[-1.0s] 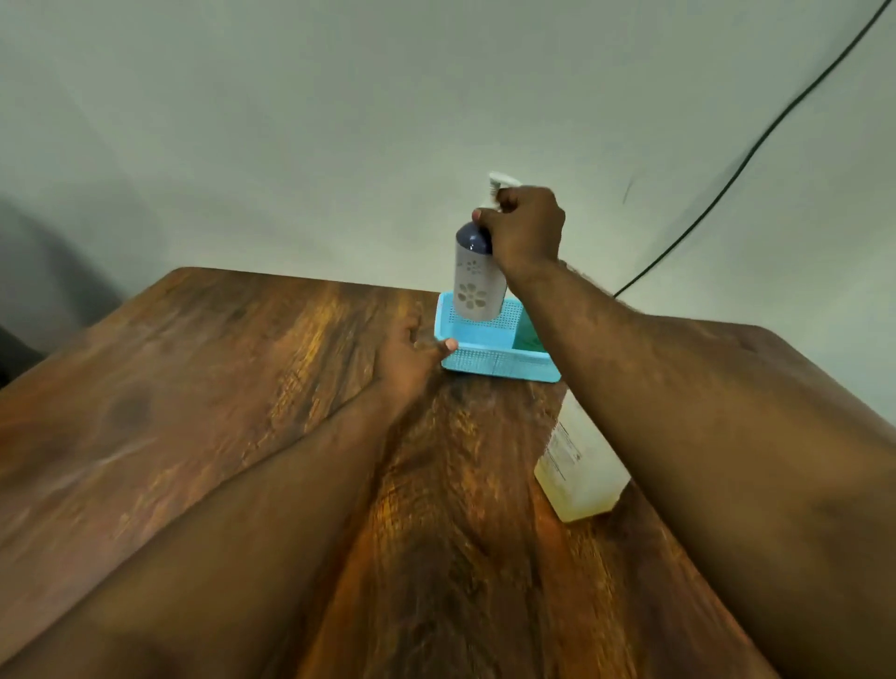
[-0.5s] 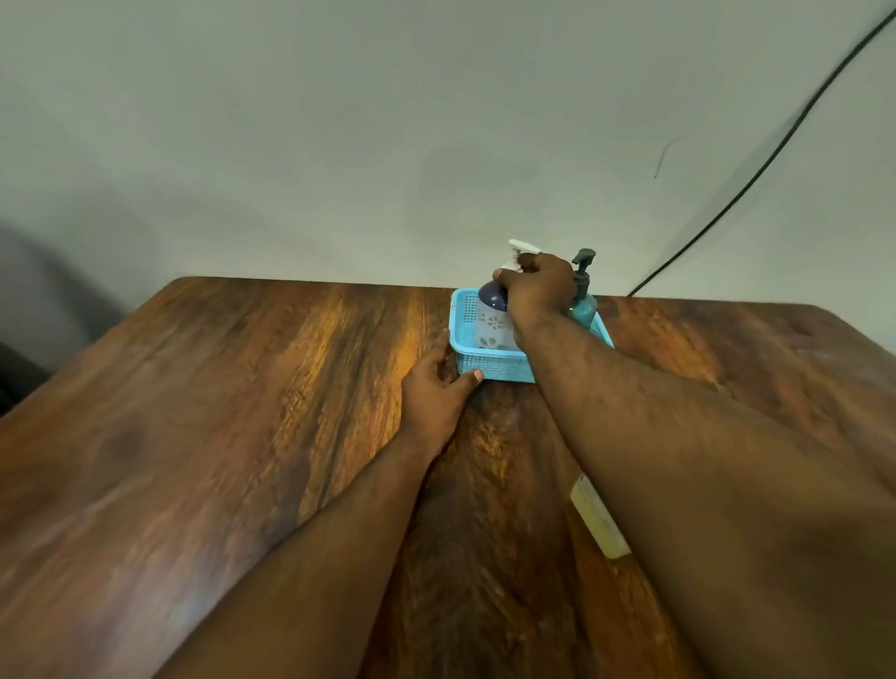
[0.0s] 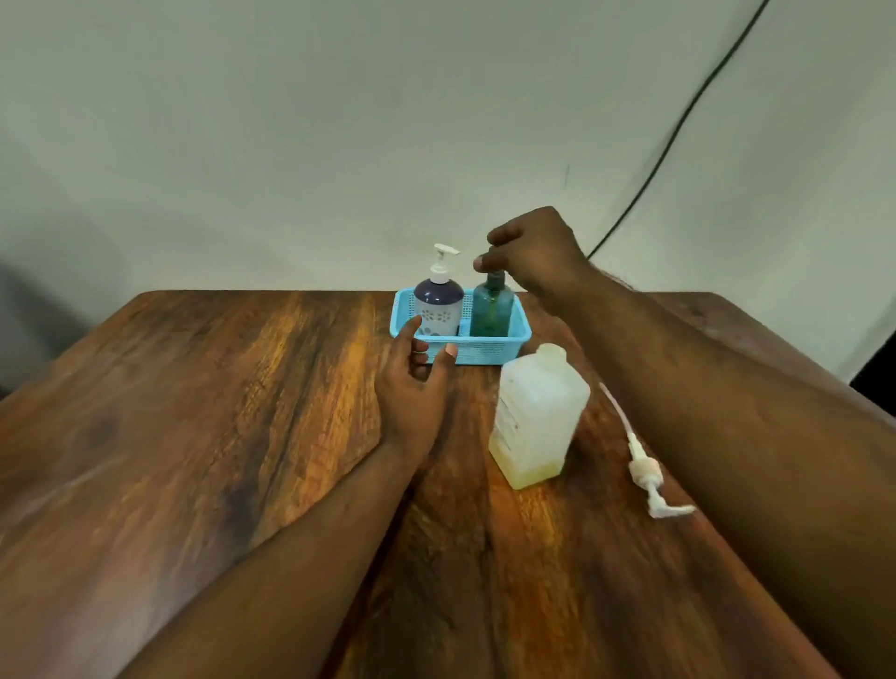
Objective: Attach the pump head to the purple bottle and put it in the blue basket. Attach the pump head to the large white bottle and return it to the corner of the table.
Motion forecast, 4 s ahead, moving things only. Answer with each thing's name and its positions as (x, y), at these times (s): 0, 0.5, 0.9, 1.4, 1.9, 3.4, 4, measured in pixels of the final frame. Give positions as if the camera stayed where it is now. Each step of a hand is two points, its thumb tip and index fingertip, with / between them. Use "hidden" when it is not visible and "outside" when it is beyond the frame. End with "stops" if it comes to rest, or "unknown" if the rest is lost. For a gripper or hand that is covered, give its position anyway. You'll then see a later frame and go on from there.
white pump head with tube: (645, 472) (645, 472) (637, 450) (665, 285) (664, 188) (543, 340) (545, 344)
left hand: (448, 345)/(415, 317) (585, 456)/(525, 411) (601, 473)/(580, 444) (560, 424)/(505, 354) (555, 433)/(508, 364) (553, 441)/(506, 373) (554, 443)/(507, 371)
right hand: (475, 266)/(496, 249) (622, 446)/(629, 427) (635, 453)/(610, 435) (639, 315)/(649, 260) (662, 165)/(640, 177) (519, 351)/(531, 344) (519, 366)/(554, 322)

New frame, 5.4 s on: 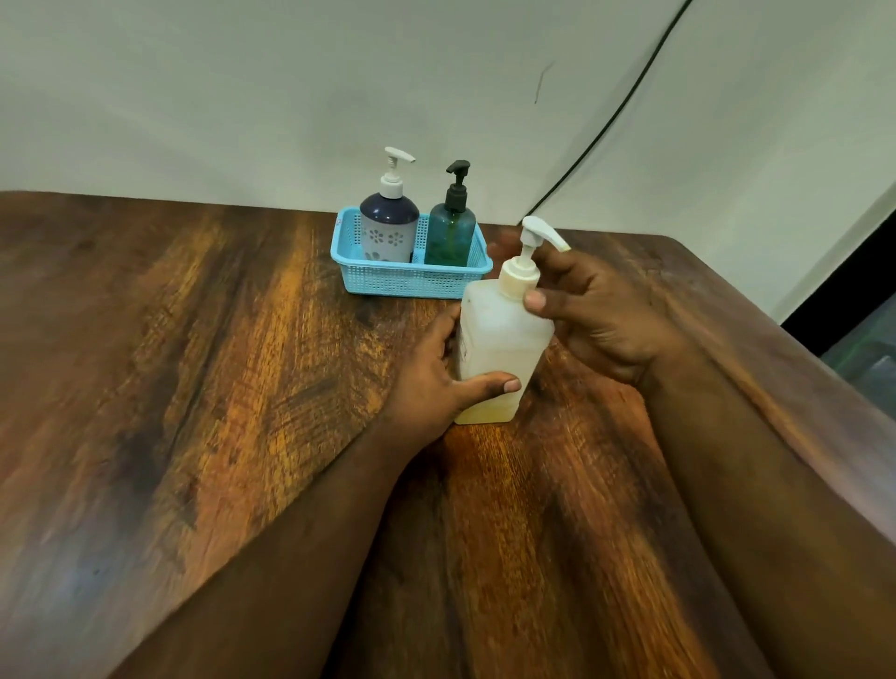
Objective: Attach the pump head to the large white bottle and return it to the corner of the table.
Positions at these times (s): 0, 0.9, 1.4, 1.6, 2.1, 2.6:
large white bottle: (500, 350) (494, 353) (488, 349) (520, 346) (690, 255) (703, 233)
white pump head with tube: (521, 273) (521, 281) (505, 267) (541, 267) (729, 198) (736, 186)
left hand: (518, 382)/(474, 303) (518, 382)/(480, 301) (494, 372)/(492, 327) (525, 359)/(519, 313) (629, 314)/(612, 278) (626, 324)/(627, 262)
right hand: (515, 303)/(496, 262) (500, 287)/(507, 268) (501, 392)/(521, 328) (506, 390)/(537, 325) (664, 268)/(719, 249) (679, 239)/(725, 235)

